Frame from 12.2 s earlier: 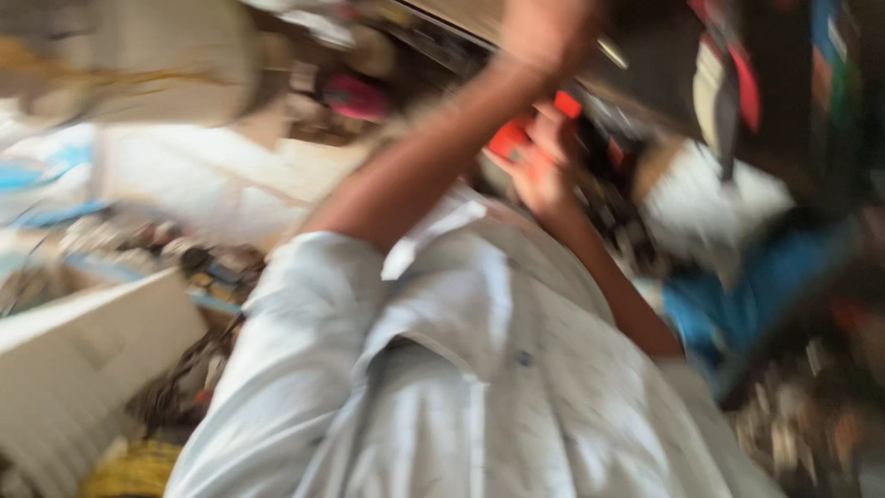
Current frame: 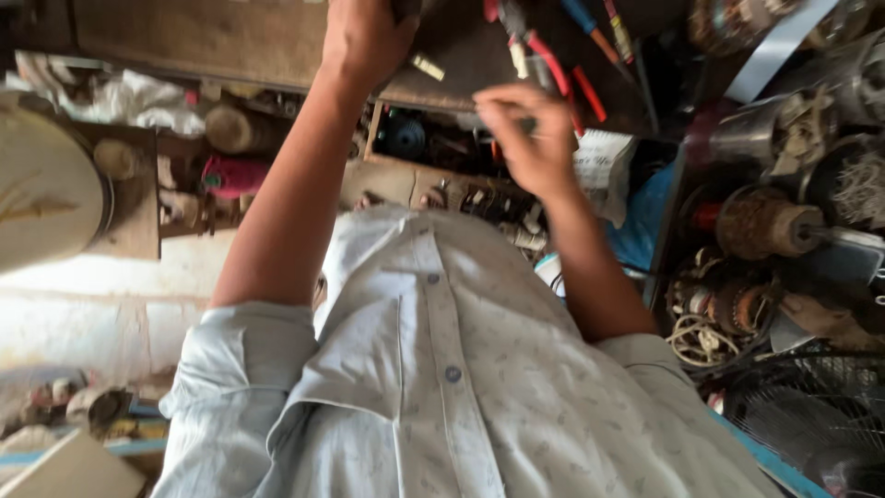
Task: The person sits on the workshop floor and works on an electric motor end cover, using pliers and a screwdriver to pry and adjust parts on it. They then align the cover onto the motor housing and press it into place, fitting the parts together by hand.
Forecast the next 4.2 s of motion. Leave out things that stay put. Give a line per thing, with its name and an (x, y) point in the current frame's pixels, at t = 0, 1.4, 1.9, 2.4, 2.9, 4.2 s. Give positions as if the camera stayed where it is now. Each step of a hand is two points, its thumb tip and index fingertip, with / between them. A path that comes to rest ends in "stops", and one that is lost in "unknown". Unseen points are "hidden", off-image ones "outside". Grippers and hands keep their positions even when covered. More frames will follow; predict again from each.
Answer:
dark round motor end cover with shaft: (407, 19) outside outside (377, 2) (344, 72) (258, 300)
green-handled screwdriver: hidden (411, 74) (406, 65) (420, 52) (400, 88) (296, 260)
left hand: (408, 13)/outside (396, 26)/outside (389, 15)/outside outside (335, 65)/(314, 43) (239, 297)/(221, 293)
right hand: (491, 110)/(486, 102) (395, 64)/(402, 57) (397, 59)/(402, 52) (396, 55)/(414, 43) (392, 101)/(405, 102) (272, 284)/(278, 272)

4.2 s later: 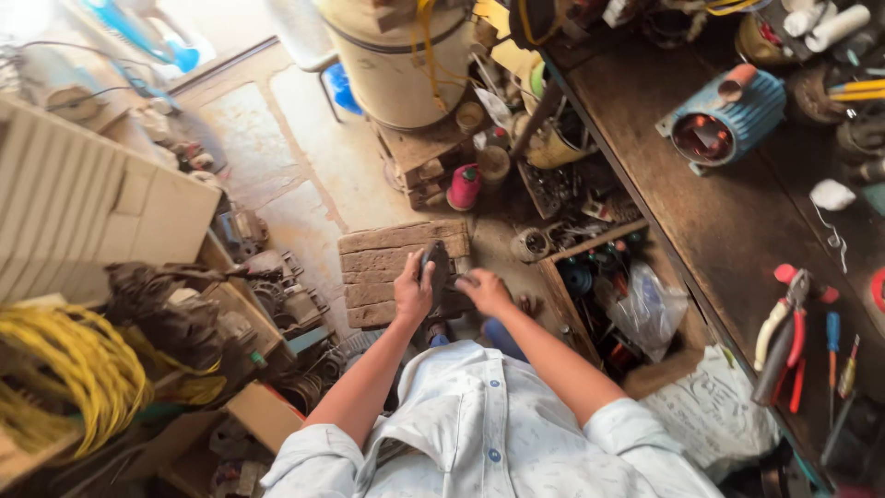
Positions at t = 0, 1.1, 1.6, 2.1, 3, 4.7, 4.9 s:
dark round motor end cover with shaft: (434, 274) (440, 264) (445, 261) (441, 261) (441, 262) (445, 259) (448, 276)
green-handled screwdriver: (467, 279) (711, 247) stops
left hand: (431, 259)/(421, 245) (446, 272)/(427, 243) (450, 272)/(436, 241) (445, 270)/(432, 243) (446, 272)/(433, 244) (443, 265)/(437, 237) (439, 261)/(442, 248)
right hand: (454, 276)/(460, 273) (805, 308)/(820, 264) outside/(803, 491) (766, 473)/(762, 444) outside/(845, 488) unknown

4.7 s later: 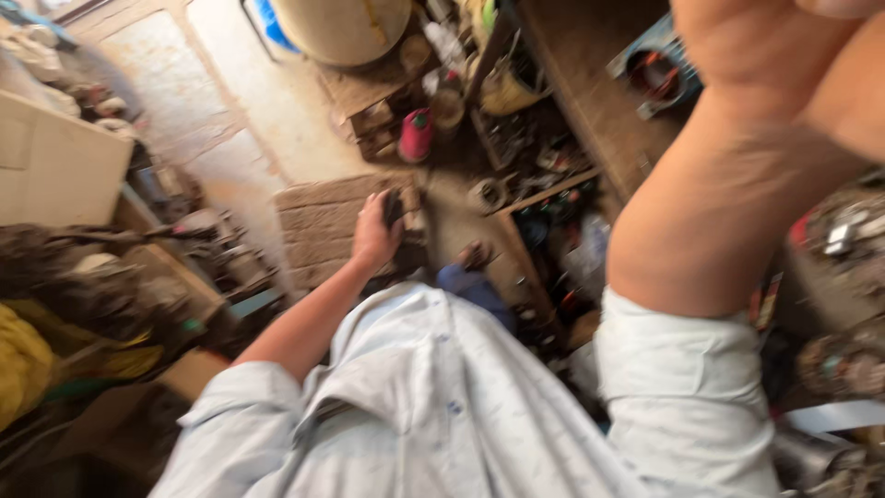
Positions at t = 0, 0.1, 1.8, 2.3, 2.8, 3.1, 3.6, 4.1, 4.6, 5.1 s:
dark round motor end cover with shaft: (393, 213) (396, 231) (402, 214) (404, 212) (400, 220) (401, 221) (402, 222) (400, 229) (396, 229) (386, 226)
left hand: (391, 220)/(383, 189) (386, 216)/(389, 201) (408, 226)/(395, 194) (409, 224)/(395, 193) (402, 222)/(390, 198) (400, 221)/(391, 197) (399, 220)/(395, 202) (392, 206)/(387, 201) (389, 199)/(384, 203) (390, 230)/(377, 200)

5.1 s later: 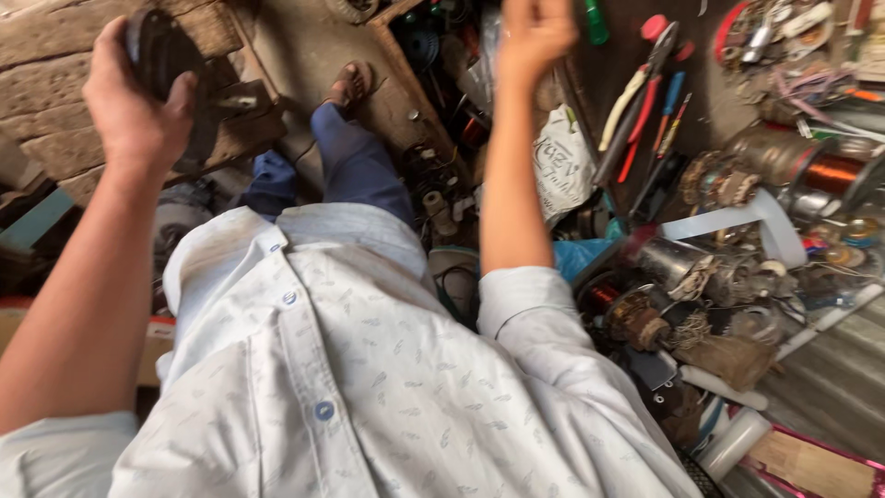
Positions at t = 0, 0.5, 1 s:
left hand: (183, 84)/(129, 31) (162, 95)/(99, 46) (178, 78)/(125, 30)
right hand: outside/(521, 1) outside (202, 77)/(206, 69)

